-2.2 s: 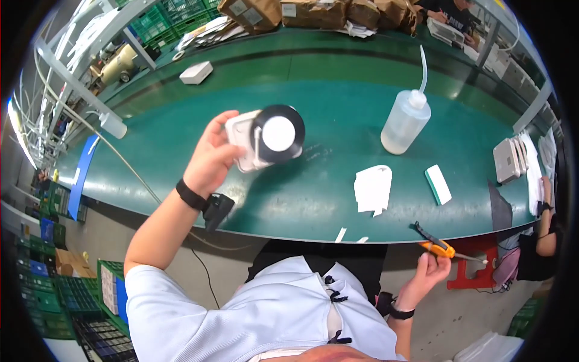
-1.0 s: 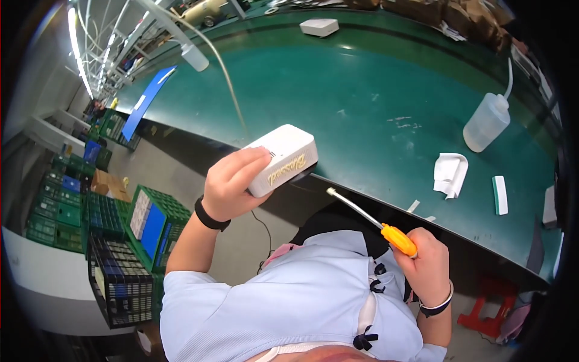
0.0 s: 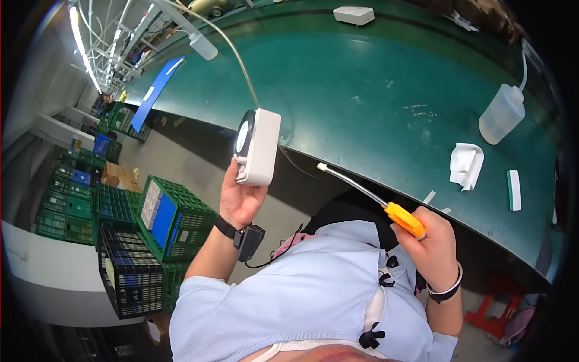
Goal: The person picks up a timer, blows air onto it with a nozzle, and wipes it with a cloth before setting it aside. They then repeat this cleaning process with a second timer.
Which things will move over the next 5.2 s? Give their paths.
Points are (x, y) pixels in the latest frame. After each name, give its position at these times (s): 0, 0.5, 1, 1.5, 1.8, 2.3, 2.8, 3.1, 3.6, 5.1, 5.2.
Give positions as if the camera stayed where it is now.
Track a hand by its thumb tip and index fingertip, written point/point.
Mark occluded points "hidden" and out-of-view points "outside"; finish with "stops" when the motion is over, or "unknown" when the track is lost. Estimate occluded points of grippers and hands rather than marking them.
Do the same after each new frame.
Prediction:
white record-player-style timer: (258, 147) (339, 134) (446, 151) (493, 170) hidden hidden hidden hidden hidden hidden hidden
white record-player-style timer: (354, 15) (354, 15) (354, 15) (354, 15) (354, 15) (428, 24) (435, 22) (446, 3) (301, 144) (262, 211) (259, 217)
orange air blow gun: (405, 220) (510, 266) (500, 253) (500, 253) (500, 253) (500, 253) (500, 253) (500, 253) (513, 268) (344, 214) (346, 212)
left hand: (229, 161)/(246, 152) (319, 141)/(328, 122) (427, 146)/(434, 149) (456, 147)/(458, 161) (402, 30)/(403, 39) (415, 23)/(410, 28) (415, 19)/(414, 22) (409, 18)/(413, 23) (280, 145)/(303, 141) (246, 210)/(254, 193) (242, 219)/(253, 202)
right hand: (398, 236)/(409, 232) (503, 254)/(503, 250) (436, 246)/(443, 231) (481, 224)/(509, 196) unknown

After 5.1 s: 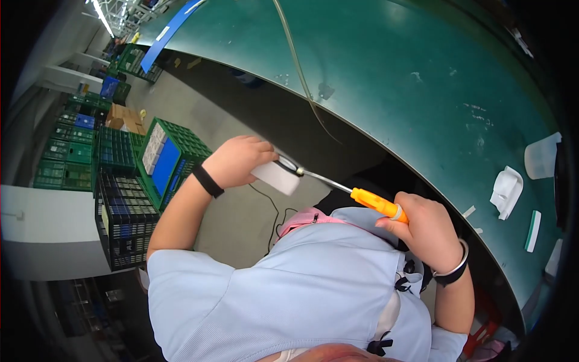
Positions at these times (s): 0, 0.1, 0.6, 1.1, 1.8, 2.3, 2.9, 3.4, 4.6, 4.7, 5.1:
white record-player-style timer: (276, 175) (271, 181) (247, 155) (350, 137) (426, 149) (425, 148) (419, 116) (498, 193) hidden hidden hidden
orange air blow gun: (378, 205) (381, 203) (380, 208) (518, 298) (506, 291) stops
white wiping cloth: (507, 191) (507, 191) (507, 191) (507, 191) (507, 191) (469, 152) (415, 247) hidden hidden hidden (491, 254)
left hand: (258, 172)/(271, 153) (252, 182)/(268, 164) (239, 166)/(249, 150) (325, 146)/(335, 120) (418, 155)/(422, 114) (419, 157)/(428, 107) (407, 139)/(416, 101) (498, 257)/(522, 218) (335, 87)/(334, 73) (333, 83)/(332, 69) (348, 83)/(345, 72)
right hand: (378, 226)/(403, 215) (378, 225)/(404, 214) (379, 233)/(399, 219) (508, 286)/(514, 280) (504, 214)/(513, 201) (467, 193)/(468, 175) (425, 252)/(429, 241) (494, 283)/(523, 256) unknown

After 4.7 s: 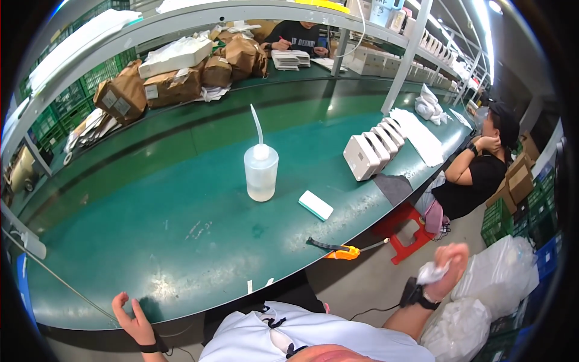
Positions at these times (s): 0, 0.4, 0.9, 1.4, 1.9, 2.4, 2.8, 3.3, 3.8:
white wiping cloth: (432, 271) (302, 268) (308, 251) (298, 249) (301, 250) (308, 251) (300, 248) stops
left hand: (131, 302)/(123, 295) (136, 294)/(129, 288) (140, 296)/(131, 291) (140, 297)/(131, 293) (140, 300)/(134, 297) (147, 296)/(138, 294) (144, 300)/(141, 299) (142, 300)/(140, 299) (140, 299)/(136, 297)
right hand: (450, 257)/(445, 251) (290, 267)/(293, 262) (305, 236)/(308, 236) (292, 240)/(296, 240) (294, 242)/(298, 243) (303, 240)/(306, 241) (297, 240)/(301, 240) stops

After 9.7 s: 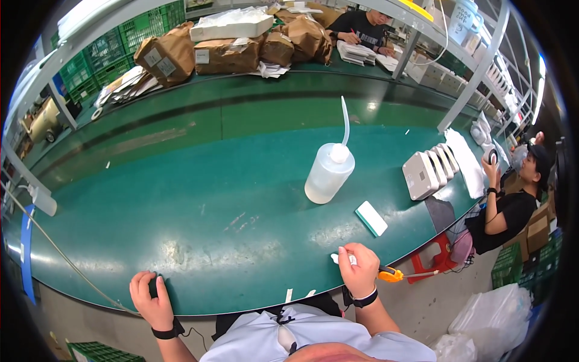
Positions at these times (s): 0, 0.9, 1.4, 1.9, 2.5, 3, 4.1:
right hand: (342, 250)/(345, 251) (347, 246)/(350, 248) (343, 247)/(346, 249) (338, 248)/(343, 250) (339, 249)/(344, 251) (344, 249)/(348, 249) (352, 241)/(354, 241)

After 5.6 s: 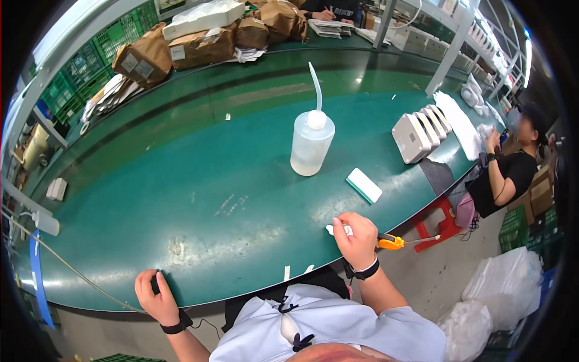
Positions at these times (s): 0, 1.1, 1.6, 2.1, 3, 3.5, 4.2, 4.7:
white record-player-style timer: (59, 189) (59, 189) (59, 189) (59, 189) (59, 189) (91, 159) (95, 223) (144, 355)
orange air blow gun: (391, 243) (391, 243) (392, 234) (401, 229) (382, 242) (380, 249) (357, 252) (239, 324)
white wiping cloth: (338, 230) (320, 205) stops
left hand: (157, 275)/(154, 274) (156, 274)/(153, 273) (165, 270)/(161, 271) (169, 270)/(163, 268) (94, 161)/(105, 166) (87, 160)/(93, 160) (95, 213)/(105, 201) outside/(134, 344)
right hand: (338, 221)/(341, 222) (363, 268)/(370, 270) (379, 234)/(381, 227) (391, 234)/(383, 226) (372, 248)/(357, 250) (363, 257)/(353, 257) (345, 258)/(332, 254) (256, 322)/(256, 309)

